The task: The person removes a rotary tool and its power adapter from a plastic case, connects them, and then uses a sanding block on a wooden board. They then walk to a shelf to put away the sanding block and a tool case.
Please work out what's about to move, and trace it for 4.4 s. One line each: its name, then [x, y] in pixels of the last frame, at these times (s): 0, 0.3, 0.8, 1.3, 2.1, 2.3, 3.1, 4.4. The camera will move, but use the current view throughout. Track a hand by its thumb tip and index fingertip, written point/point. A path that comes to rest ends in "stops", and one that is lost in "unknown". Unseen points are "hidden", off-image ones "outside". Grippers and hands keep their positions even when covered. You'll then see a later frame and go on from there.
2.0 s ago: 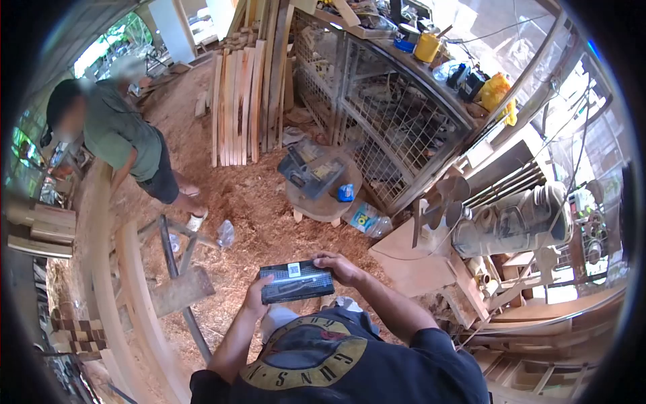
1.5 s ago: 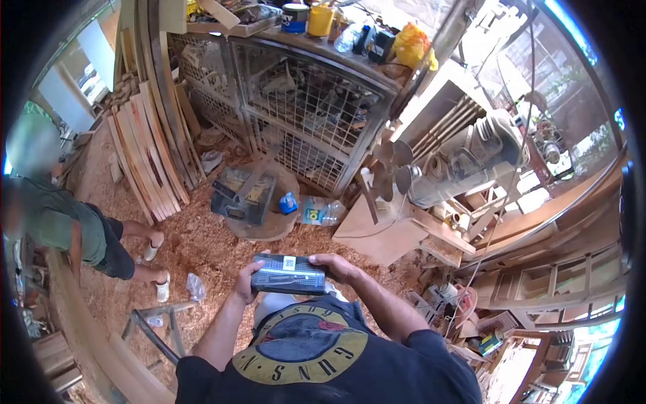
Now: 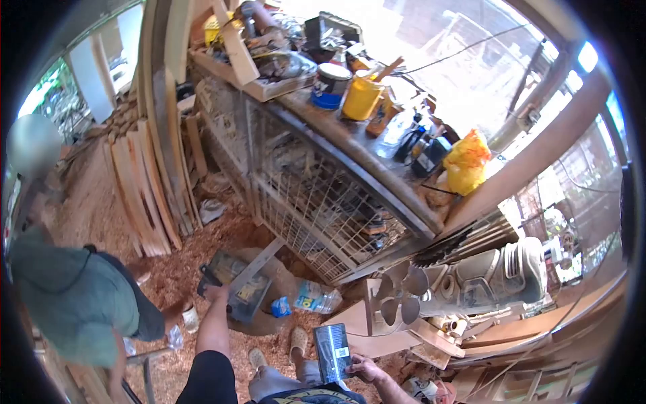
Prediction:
small dark box with white label: [332, 352] [334, 346] [327, 336] [337, 331] [338, 329] [340, 330] [358, 331] [360, 333]
metal try square with black handle: [240, 280] [237, 281] [254, 280] [388, 260] [459, 200] [459, 202] [465, 209] [465, 209]
blue tape measure: [281, 307] [281, 307] [281, 307] [281, 307] [281, 307] [281, 307] [281, 307] [397, 210]
dark plastic tool case with yellow label: [235, 286] [235, 286] [235, 286] [235, 286] [235, 286] [235, 286] [236, 287] [274, 287]
left hand: [225, 284]/[205, 287] [224, 284]/[221, 287] [234, 292]/[233, 284] [394, 266]/[392, 259] [454, 216]/[454, 207] [453, 216]/[455, 203] [243, 312]/[242, 313] [408, 225]/[396, 188]
right hand: [346, 369]/[341, 361] [348, 362]/[341, 353] [344, 353]/[336, 345] [350, 351]/[344, 343] [348, 349]/[344, 341] [351, 350]/[345, 343] [366, 346]/[357, 336] [366, 348]/[363, 344]

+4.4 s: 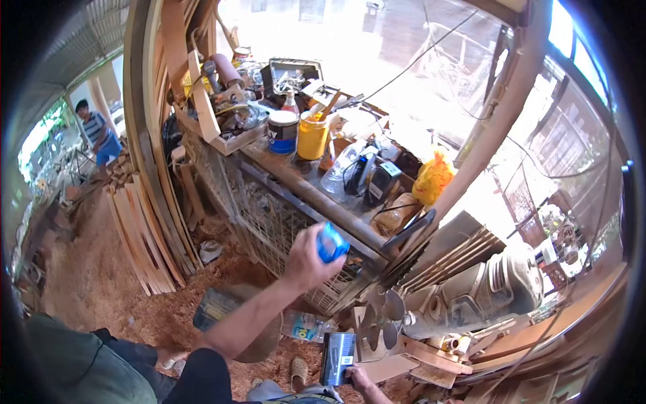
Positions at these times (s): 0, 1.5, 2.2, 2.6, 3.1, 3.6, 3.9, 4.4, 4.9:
small dark box with white label: [338, 359] [332, 369] [317, 372] [307, 361] [300, 343] [317, 341] [324, 336] [339, 336] [343, 332]
blue tape measure: [331, 243] [362, 206] stops
dark plastic tool case with yellow label: [219, 311] hidden [221, 312] [209, 306] [155, 234] [235, 107] [344, 55] [383, 86] [388, 93]
left hand: [342, 257]/[324, 224] [277, 327]/[272, 318] [217, 330]/[220, 332] [213, 323]/[215, 320] [180, 259]/[187, 252] [217, 139]/[235, 133] [323, 74]/[333, 79] [373, 97]/[374, 101] [380, 100]/[380, 106]
right hand: [345, 373]/[342, 369] [334, 383]/[334, 376] [321, 386]/[320, 377] [313, 379]/[310, 371] [299, 357]/[298, 351] [320, 350]/[318, 344] [329, 343]/[326, 336] [338, 342]/[335, 335] [343, 338]/[340, 331]

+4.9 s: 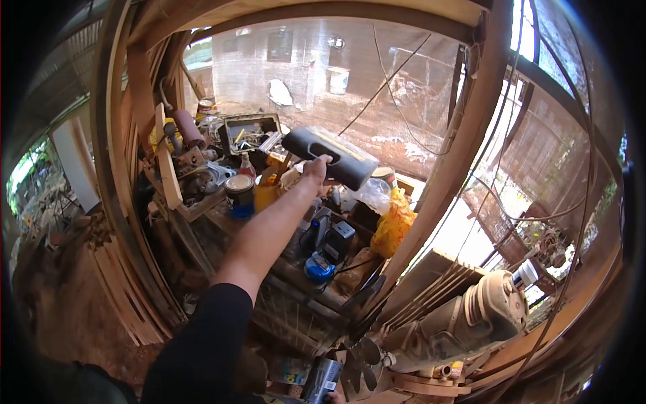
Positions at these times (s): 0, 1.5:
dark plastic tool case with yellow label: [329, 157] [323, 175]
left hand: [330, 156]/[332, 161] [316, 171]/[308, 169]

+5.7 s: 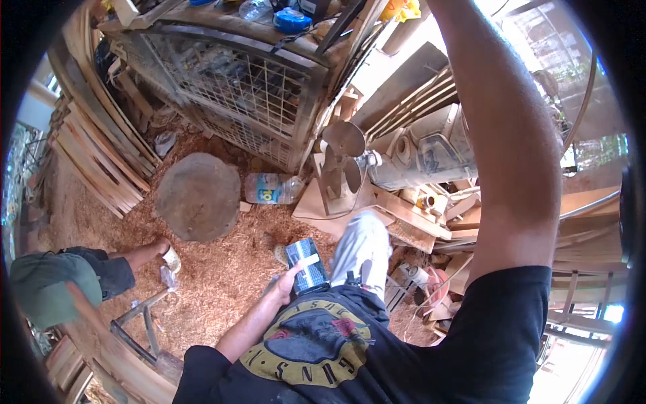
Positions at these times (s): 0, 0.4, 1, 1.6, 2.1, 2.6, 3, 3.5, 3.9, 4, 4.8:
small dark box with white label: hidden [280, 258] [251, 243] [243, 232] [244, 263] [262, 275] [267, 279] [241, 279] [209, 265] [172, 248] [115, 73]

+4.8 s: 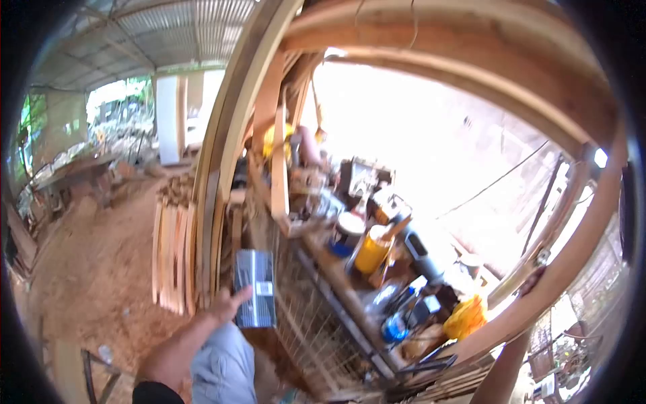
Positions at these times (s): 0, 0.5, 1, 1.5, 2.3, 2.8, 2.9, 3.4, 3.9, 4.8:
small dark box with white label: [254, 289] [270, 265] [265, 276] [252, 268] [247, 299] [283, 243] [289, 236] [241, 176] [245, 102] outside
left hand: [251, 289]/[250, 286] [264, 267]/[265, 267] [262, 276]/[262, 281] [248, 263]/[250, 273] [242, 293]/[247, 300] [278, 223]/[282, 226] [280, 214]/[283, 219] [240, 143]/[245, 159] [245, 64]/[247, 92] outside
right hand: [546, 272]/[546, 266] [601, 210]/[610, 168] [573, 109]/[583, 62] [586, 180]/[607, 135] unknown

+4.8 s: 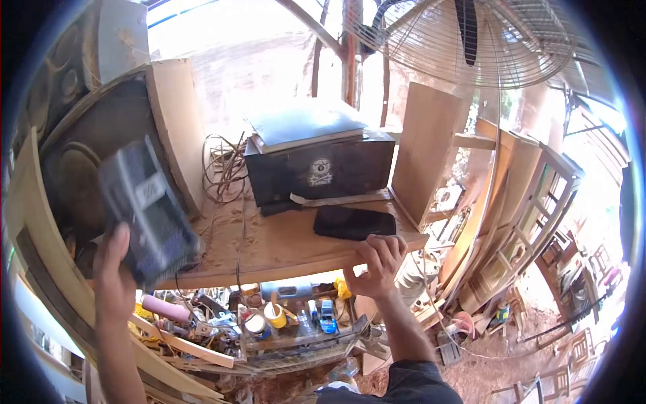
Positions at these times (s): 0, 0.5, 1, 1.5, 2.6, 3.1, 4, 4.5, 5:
small dark box with white label: [148, 212] [278, 99] [277, 119] stops
sandpaper sheet: [121, 262] [121, 262] [121, 262] [121, 262] [121, 262] [121, 262] [121, 262] [121, 262] [122, 246]
left hand: [118, 234]/[130, 216] [272, 88]/[272, 102] [228, 164]/[218, 160] [193, 372]/[146, 351] [125, 322]/[101, 309] [158, 295]/[138, 272] [145, 295]/[132, 275] [116, 269]/[106, 249] [118, 258]/[117, 250]
right hand: [355, 260]/[358, 246] [354, 261]/[361, 245] [349, 258]/[358, 242] [358, 255]/[368, 240] [346, 252]/[365, 244] [347, 249]/[365, 239] [323, 248]/[338, 234] [325, 250]/[339, 235] [339, 251]/[352, 235]

